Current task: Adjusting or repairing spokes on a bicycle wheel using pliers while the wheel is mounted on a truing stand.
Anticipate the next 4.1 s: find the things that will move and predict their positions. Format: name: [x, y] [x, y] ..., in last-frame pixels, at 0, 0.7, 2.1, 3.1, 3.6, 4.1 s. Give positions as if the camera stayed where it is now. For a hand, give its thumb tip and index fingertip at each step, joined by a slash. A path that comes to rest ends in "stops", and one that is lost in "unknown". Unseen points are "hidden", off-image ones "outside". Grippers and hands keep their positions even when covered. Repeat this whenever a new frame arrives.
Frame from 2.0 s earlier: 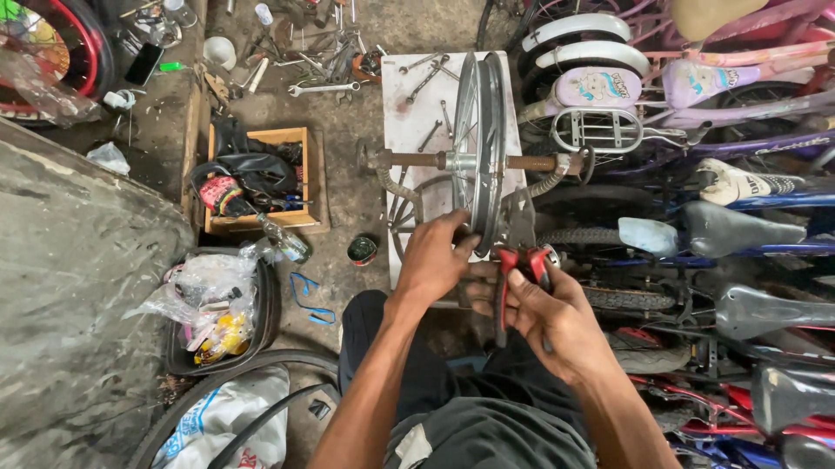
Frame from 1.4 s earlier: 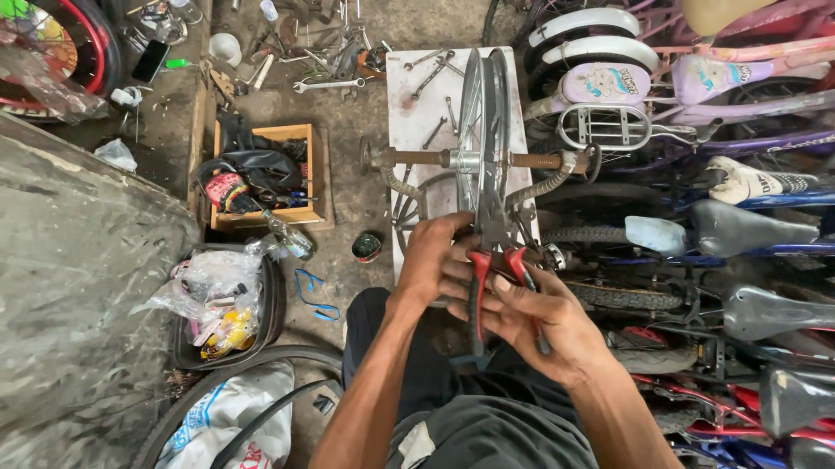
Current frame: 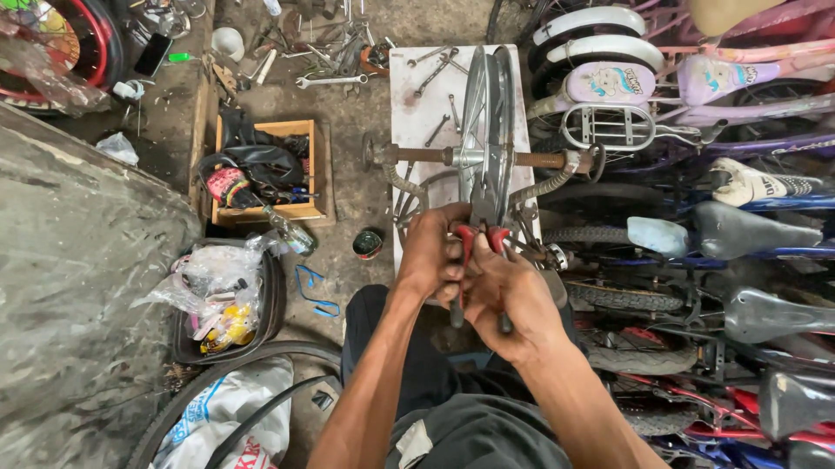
red-handled pliers: [481, 234] [481, 238] [531, 262] stops
left hand: [452, 216]/[475, 212] [449, 237]/[465, 208] [473, 246]/[471, 237] [477, 235]/[465, 217] [471, 242]/[468, 232] [478, 242]/[470, 235]
right hand: [482, 238]/[462, 237] [480, 248]/[460, 242] [529, 275]/[507, 261] stops

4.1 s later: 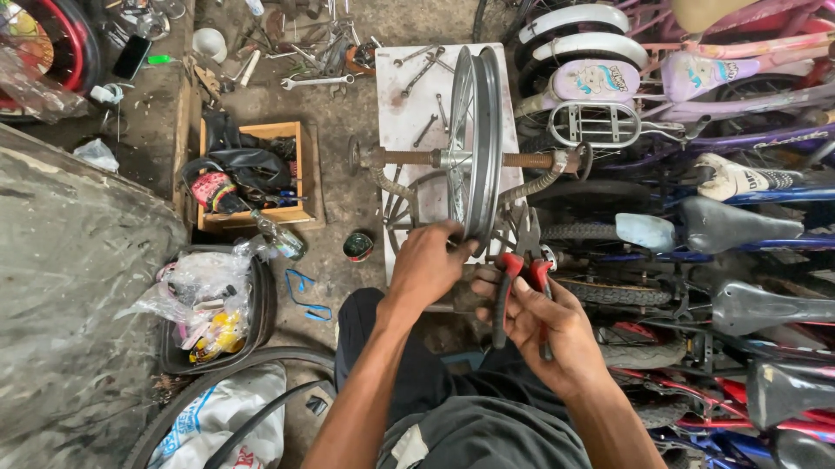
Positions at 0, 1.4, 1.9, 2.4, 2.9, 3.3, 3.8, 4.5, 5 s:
red-handled pliers: [526, 264] [524, 239] [567, 190] [558, 180] [545, 181] [557, 178] [559, 181] [547, 210] [554, 209]
right hand: [524, 278]/[500, 270] [519, 264]/[505, 238] [582, 219]/[583, 190] [598, 214]/[574, 156] [587, 208]/[562, 150] [573, 193]/[589, 194] [600, 197]/[590, 192] [587, 238]/[569, 200] [594, 231]/[567, 187]

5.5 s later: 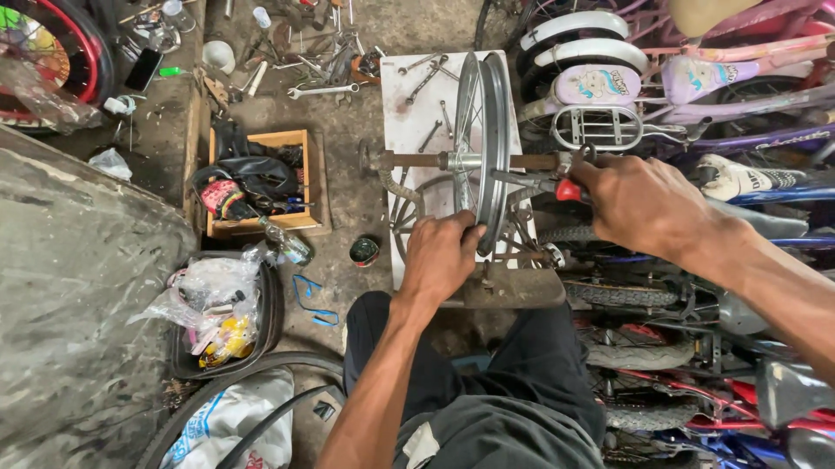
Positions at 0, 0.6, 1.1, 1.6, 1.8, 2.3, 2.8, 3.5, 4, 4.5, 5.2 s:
red-handled pliers: [562, 189] [609, 245] [515, 242] [468, 223] [459, 215] [454, 215] [451, 212] [573, 241] [581, 257] stops
left hand: [483, 228]/[475, 227] [490, 230]/[479, 229] [469, 245]/[481, 243] [419, 233]/[430, 228] [412, 229]/[428, 222] [391, 244]/[400, 227] [397, 235]/[402, 226] [480, 227]/[471, 203] [461, 252]/[468, 239] [480, 221]/[472, 199] [452, 234]/[474, 200]
right hand: [606, 216]/[582, 175] [607, 262]/[590, 261] [515, 263]/[490, 246] [464, 232]/[448, 226] [449, 221]/[434, 217] [438, 198]/[430, 223] [431, 205]/[419, 214] [556, 238]/[534, 248] [568, 253]/[541, 250] [557, 260]/[531, 258] [562, 262]/[536, 256]

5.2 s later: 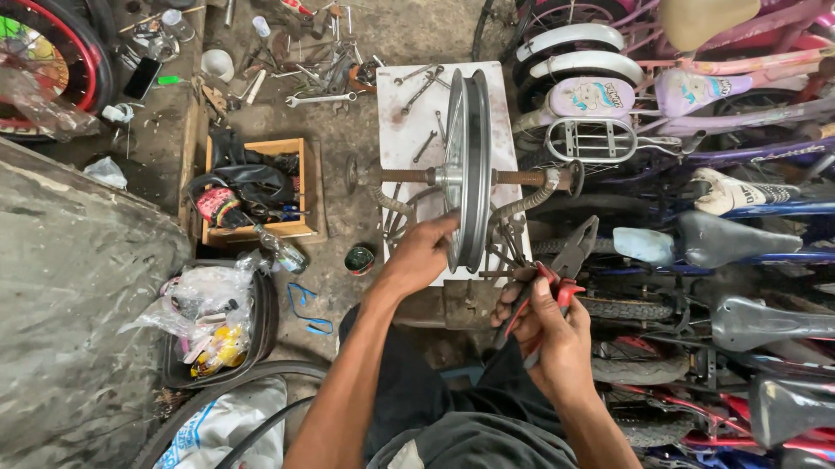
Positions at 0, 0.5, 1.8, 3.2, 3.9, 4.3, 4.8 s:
left hand: [439, 250]/[461, 216] [423, 223]/[450, 169] [431, 214]/[450, 153] [422, 266]/[455, 234] [433, 257]/[459, 204] [420, 245]/[448, 206] [445, 241]/[457, 207]

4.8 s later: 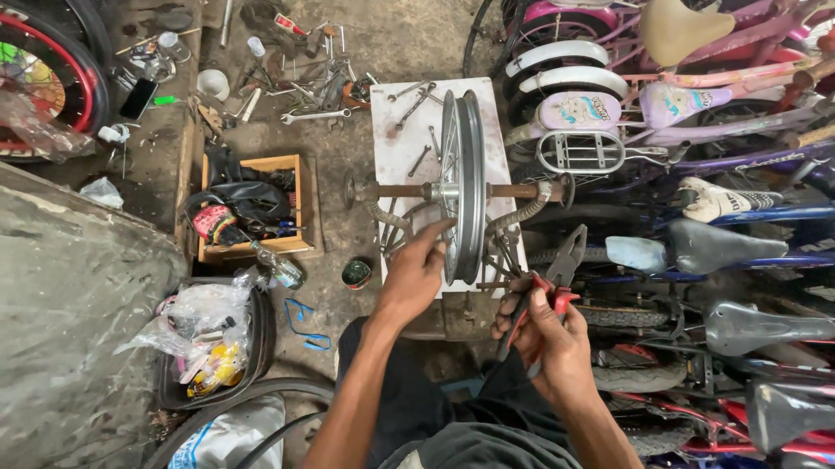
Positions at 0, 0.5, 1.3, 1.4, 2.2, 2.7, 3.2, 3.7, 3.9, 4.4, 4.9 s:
red-handled pliers: [552, 288] [559, 246] [536, 215] [536, 215] [542, 197] [546, 197] [544, 184] [553, 206] [560, 237] [555, 232] [539, 225]
left hand: [442, 254]/[453, 220] [458, 272]/[457, 251] [462, 270]/[457, 251] [461, 271]/[457, 251] [460, 272]/[458, 254] [461, 276]/[460, 256] [461, 277]/[460, 258] [460, 278]/[459, 256] [457, 274]/[456, 255] [454, 276]/[460, 228] [461, 271]/[460, 245]
right hand: [541, 294]/[517, 287] [540, 265]/[533, 264] [549, 229]/[552, 207] [544, 223]/[550, 208] [571, 212]/[565, 200] [568, 207]/[573, 213] [570, 201]/[568, 203] [548, 223]/[571, 233] [551, 253]/[568, 260] [573, 254]/[564, 218] [557, 236]/[553, 206]

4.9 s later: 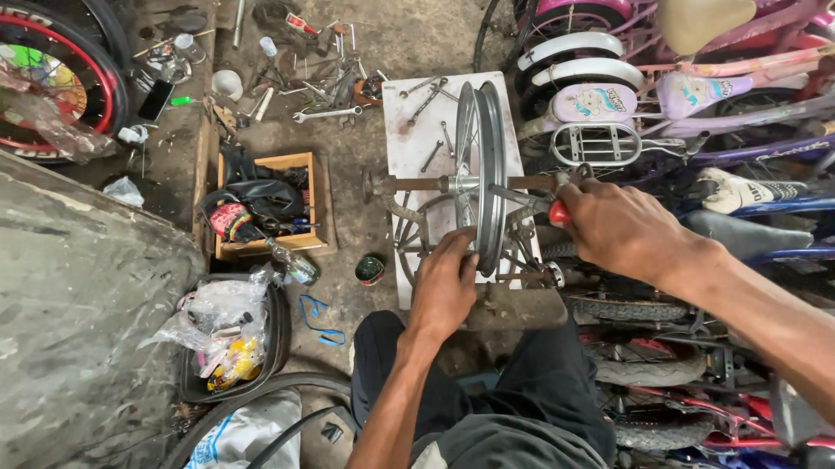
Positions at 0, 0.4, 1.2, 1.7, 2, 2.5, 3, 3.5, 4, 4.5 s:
red-handled pliers: [553, 210] [553, 197] [557, 194] [557, 197] [560, 199] [566, 198] [564, 198] [589, 243] [579, 264] [591, 255]
silver spoked bicycle wheel: [480, 181] [478, 178] [475, 179] [475, 178] [478, 180] [481, 176] [480, 183] [473, 181] [510, 168] [510, 168]
left hand: [474, 257]/[473, 231] [473, 257]/[471, 232] [477, 261]/[473, 239] [477, 259]/[473, 237] [479, 260]/[474, 238] [478, 261]/[474, 242] [477, 261]/[475, 243] [447, 256]/[447, 226] [391, 368]/[379, 327] [433, 352]/[435, 340]
right hand: [572, 221]/[567, 191] [589, 204]/[582, 192] [591, 206]/[593, 200] [587, 212]/[589, 205] [585, 211]/[601, 214] [595, 210]/[597, 214] [601, 211]/[598, 213] [579, 248]/[568, 259] [558, 264]/[549, 261] [572, 253]/[559, 255]

